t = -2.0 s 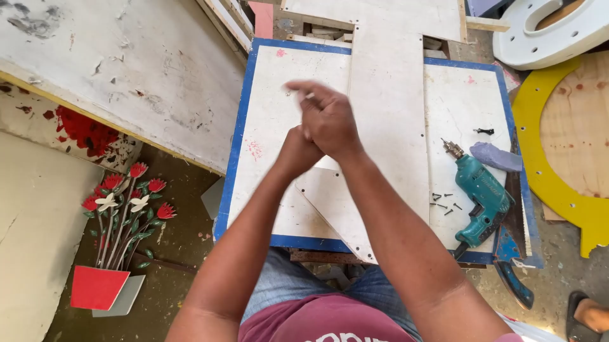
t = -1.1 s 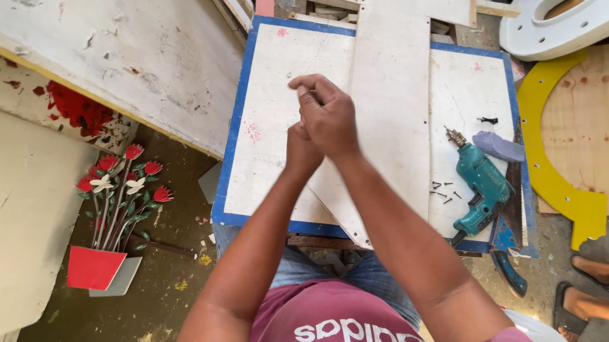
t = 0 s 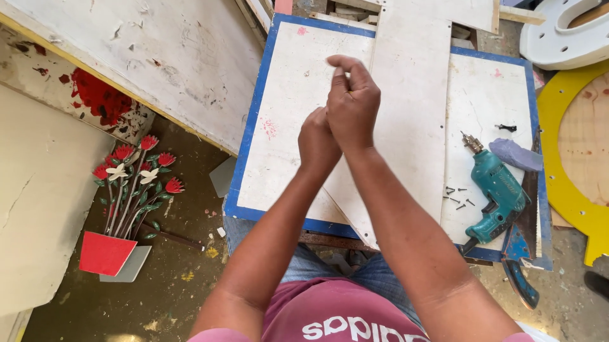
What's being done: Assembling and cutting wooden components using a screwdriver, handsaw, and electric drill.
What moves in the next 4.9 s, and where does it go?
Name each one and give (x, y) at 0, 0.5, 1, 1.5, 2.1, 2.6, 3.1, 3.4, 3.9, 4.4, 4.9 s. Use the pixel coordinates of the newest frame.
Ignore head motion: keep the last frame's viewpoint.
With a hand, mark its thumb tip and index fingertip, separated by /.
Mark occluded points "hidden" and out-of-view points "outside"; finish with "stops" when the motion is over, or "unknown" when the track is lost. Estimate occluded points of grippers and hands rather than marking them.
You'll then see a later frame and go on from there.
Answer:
orange-handled screwdriver: (336, 106) (334, 105) (332, 109) hidden hidden (328, 96) (326, 103) (351, 90) (332, 109) (325, 119) (333, 98)
left hand: (338, 122)/(336, 126) (350, 136)/(354, 113) (342, 128)/(338, 134) (336, 131)/(330, 141) (338, 116)/(341, 119) (338, 124)/(339, 124) (333, 117)/(335, 127) (336, 121)/(332, 130) (341, 127)/(337, 126) (344, 136)/(343, 138) (337, 129)/(330, 139)
right hand: (339, 71)/(328, 63) (304, 107)/(287, 95) (302, 109)/(288, 94) (339, 65)/(327, 61) (344, 62)/(336, 53) (299, 86)/(285, 72) (296, 105)/(283, 91) (342, 67)/(334, 59) (304, 94)/(288, 78) (294, 128)/(277, 116) (306, 85)/(294, 85)

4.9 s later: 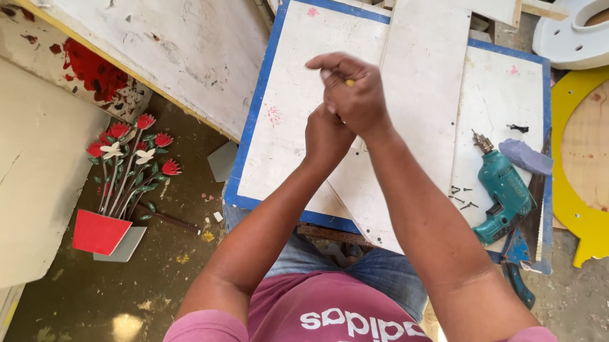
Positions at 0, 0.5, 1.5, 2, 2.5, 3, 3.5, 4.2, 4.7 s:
orange-handled screwdriver: (349, 85) (345, 107) (349, 109) (351, 110) (360, 98) (355, 103) (350, 109) hidden hidden
left hand: (349, 119)/(341, 129) (362, 118)/(372, 96) (346, 108)/(346, 121) (367, 115)/(364, 106) (364, 116)/(365, 94) (354, 116)/(344, 118) (361, 111)/(353, 107) (357, 124)/(350, 130) (358, 126)/(350, 128)
right hand: (322, 70)/(309, 70) (322, 80)/(313, 65) (345, 55)/(331, 46) (327, 79)/(311, 68) (335, 99)/(314, 90) (338, 67)/(322, 61) (325, 86)/(305, 62) (332, 76)/(315, 72) (344, 67)/(330, 50)

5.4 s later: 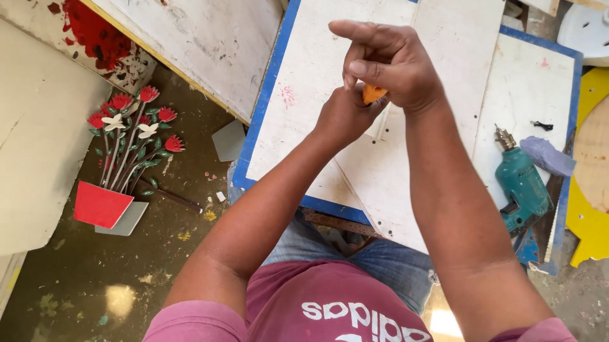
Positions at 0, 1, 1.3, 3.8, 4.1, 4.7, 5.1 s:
orange-handled screwdriver: (373, 94) hidden hidden hidden outside (507, 166) (515, 178)
left hand: (384, 99)/(376, 104) (383, 110)/(374, 111) (373, 119)/(365, 116) (391, 258)/(403, 225) (382, 178)/(366, 138) (384, 174)/(367, 138) (406, 127)/(386, 106)
right hand: (350, 69)/(334, 26) (364, 48)/(349, 42) (381, 37)/(365, 30) unknown

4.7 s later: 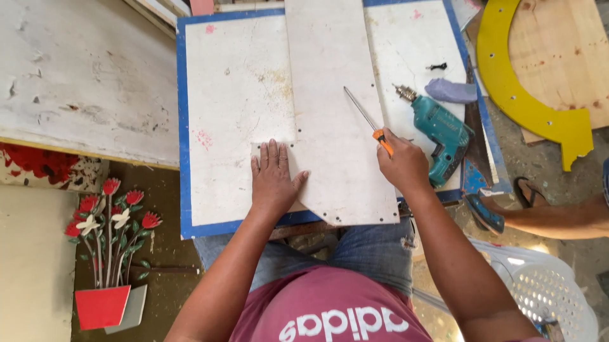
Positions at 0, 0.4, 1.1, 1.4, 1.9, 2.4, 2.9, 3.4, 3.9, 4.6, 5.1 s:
orange-handled screwdriver: (373, 125) (394, 131) (394, 150) stops
white wooden number-one cutout: (333, 81) (333, 81) (336, 81) (333, 78) (346, 5) outside (280, 13) (320, 9) outside (333, 50) (293, 38)
left hand: (308, 172)/(282, 148) (315, 123)/(293, 113) (316, 102)/(294, 123) (313, 104)/(287, 126) (315, 79)/(301, 93) outside (200, 50)/(212, 39) (233, 67)/(251, 47) (167, 81)/(102, 66) (214, 190)/(204, 174) (219, 183)/(219, 167)
right hand: (380, 148)/(383, 130) (395, 151)/(402, 138) (366, 113)/(374, 107) (361, 102)/(362, 95) (379, 66)/(391, 35) (425, 60)/(449, 11) (354, 137)/(361, 114) (379, 56)/(346, 45) (432, 32)/(438, 9) (366, 19)/(388, 20) (337, 28)/(348, 15)

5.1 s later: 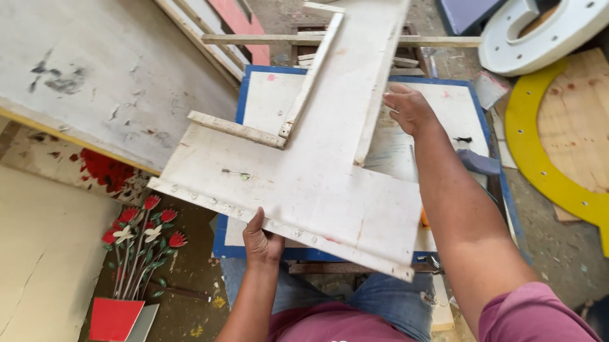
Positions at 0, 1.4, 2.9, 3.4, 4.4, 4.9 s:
orange-handled screwdriver: (422, 211) (423, 161) (418, 163) stops
white wooden number-one cutout: (344, 100) (348, 110) (307, 117) (332, 131) (342, 120) (337, 123)
short white wooden strip: hidden hidden (394, 50) (450, 92) (420, 189) (414, 182)
left hand: (263, 210)/(264, 197) (314, 163)/(305, 146) (283, 98)/(276, 103) (302, 133)/(297, 131) (301, 244)/(295, 228) (291, 243)/(285, 228)
right hand: (383, 96)/(392, 87) (424, 186)/(429, 172) (405, 56)/(402, 50) (446, 98)/(444, 85) (428, 202)/(416, 205) (424, 207)/(427, 194)

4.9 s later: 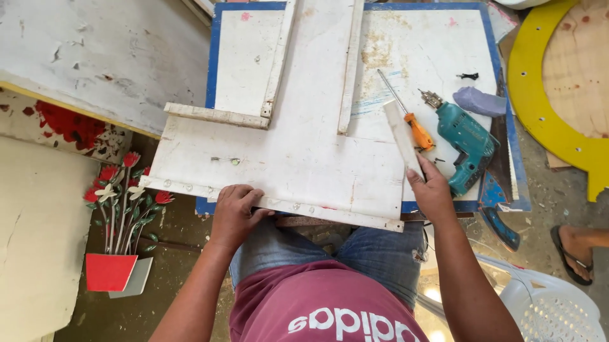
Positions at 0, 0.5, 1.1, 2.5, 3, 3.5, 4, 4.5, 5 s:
short white wooden strip: (403, 140) (408, 135) (386, 154) (382, 149) (372, 150) (366, 156) (367, 156) (368, 148) (367, 148)
left hand: (269, 209)/(263, 193) (288, 196)/(277, 181) (297, 212)/(286, 196) (339, 148)/(344, 137) (335, 149)/(337, 132) (333, 158)/(330, 143) (336, 155)/(333, 139) (335, 151)/(330, 132) (337, 150)/(334, 139)
right hand: (412, 167)/(416, 153) (413, 160)/(420, 150) (411, 172)/(412, 155) (413, 172)/(424, 151) (391, 160)/(389, 145) (391, 173)/(388, 161) (393, 172)/(392, 156) (397, 160)/(395, 146) (394, 159)/(391, 146)

